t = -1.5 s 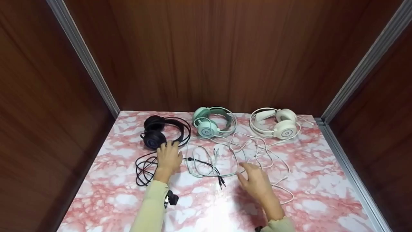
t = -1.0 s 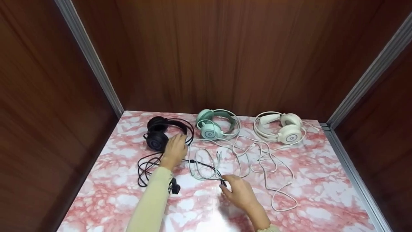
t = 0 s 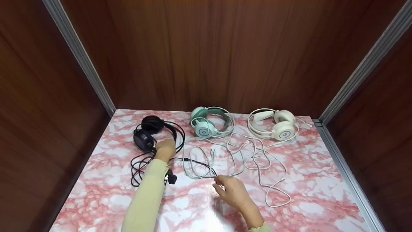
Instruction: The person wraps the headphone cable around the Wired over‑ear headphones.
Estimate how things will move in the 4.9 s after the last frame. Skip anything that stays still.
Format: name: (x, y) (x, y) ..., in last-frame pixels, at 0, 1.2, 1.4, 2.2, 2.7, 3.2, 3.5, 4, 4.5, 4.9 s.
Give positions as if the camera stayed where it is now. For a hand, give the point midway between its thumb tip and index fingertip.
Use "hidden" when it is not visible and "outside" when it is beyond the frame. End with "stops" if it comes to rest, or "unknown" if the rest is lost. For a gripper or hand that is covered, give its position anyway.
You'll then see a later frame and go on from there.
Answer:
black wired over-ear headphones: (158, 134) (164, 137) (162, 139) (184, 160) (213, 167) (228, 160) (221, 152) (212, 144) (198, 142) (196, 141)
left hand: (177, 145) (180, 132) (172, 138) (166, 157) (185, 167) (195, 164) (195, 163) (185, 159) (170, 153) (170, 154)
right hand: (217, 181) (223, 186) (228, 183) (246, 190) (259, 176) (257, 167) (237, 182) (234, 181) (248, 171) (257, 162)

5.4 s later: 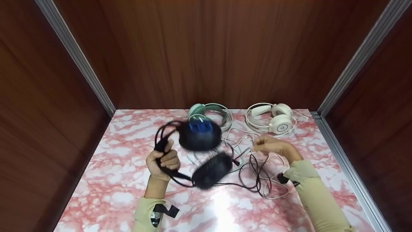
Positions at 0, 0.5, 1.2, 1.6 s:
black wired over-ear headphones: (195, 153) (216, 176) (205, 159) (180, 142)
left hand: (167, 151) (190, 162) (189, 150) (165, 141)
right hand: (257, 148) (250, 125) (254, 119) (272, 120)

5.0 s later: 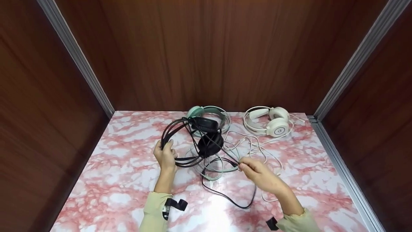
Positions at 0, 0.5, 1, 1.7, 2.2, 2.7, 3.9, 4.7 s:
black wired over-ear headphones: (195, 140) (192, 137) (179, 136) (189, 154) (208, 175) (206, 160) (194, 139) (178, 136)
left hand: (175, 141) (167, 143) (156, 142) (162, 147) (198, 159) (193, 150) (175, 139) (153, 141)
right hand: (242, 167) (240, 185) (250, 173) (245, 150) (239, 134) (245, 138) (225, 165) (239, 185)

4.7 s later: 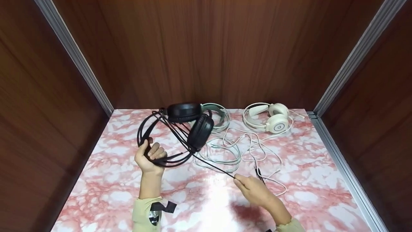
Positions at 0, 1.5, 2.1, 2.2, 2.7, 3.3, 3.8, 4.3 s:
black wired over-ear headphones: (177, 133) (208, 172) (201, 143) (202, 142) (205, 145) (211, 157) (211, 162) (202, 179)
left hand: (152, 139) (198, 160) (185, 144) (185, 144) (180, 149) (185, 154) (193, 164) (192, 160)
right hand: (239, 181) (241, 142) (230, 160) (228, 163) (227, 172) (232, 161) (235, 162) (227, 169)

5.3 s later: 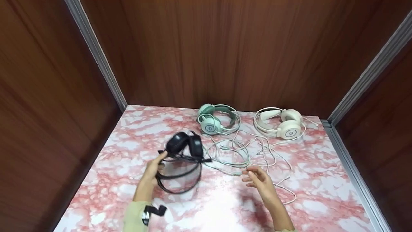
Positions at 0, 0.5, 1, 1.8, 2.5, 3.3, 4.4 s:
black wired over-ear headphones: (182, 160) (162, 146) stops
left hand: (170, 154) (155, 143) (153, 141) (150, 148) (193, 193) (211, 199) (219, 201)
right hand: (250, 168) (255, 177) (255, 180) (257, 186) (253, 198) (240, 160) (223, 129)

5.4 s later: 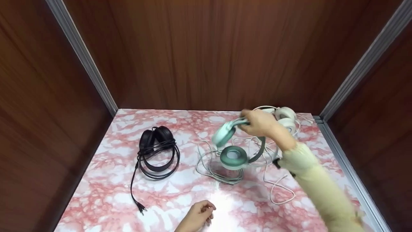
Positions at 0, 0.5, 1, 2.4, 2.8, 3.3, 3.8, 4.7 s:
mint green wired over-ear headphones: (239, 143) (250, 155) (252, 163) (266, 153) (254, 157) (241, 155) (238, 153) (271, 135)
left hand: (218, 207) (214, 203) (215, 199) (206, 188) (209, 158) (224, 153) (231, 161) (212, 170)
right hand: (245, 123) (263, 142) (262, 144) (288, 152) (285, 150) (281, 151) (278, 153) (296, 138)

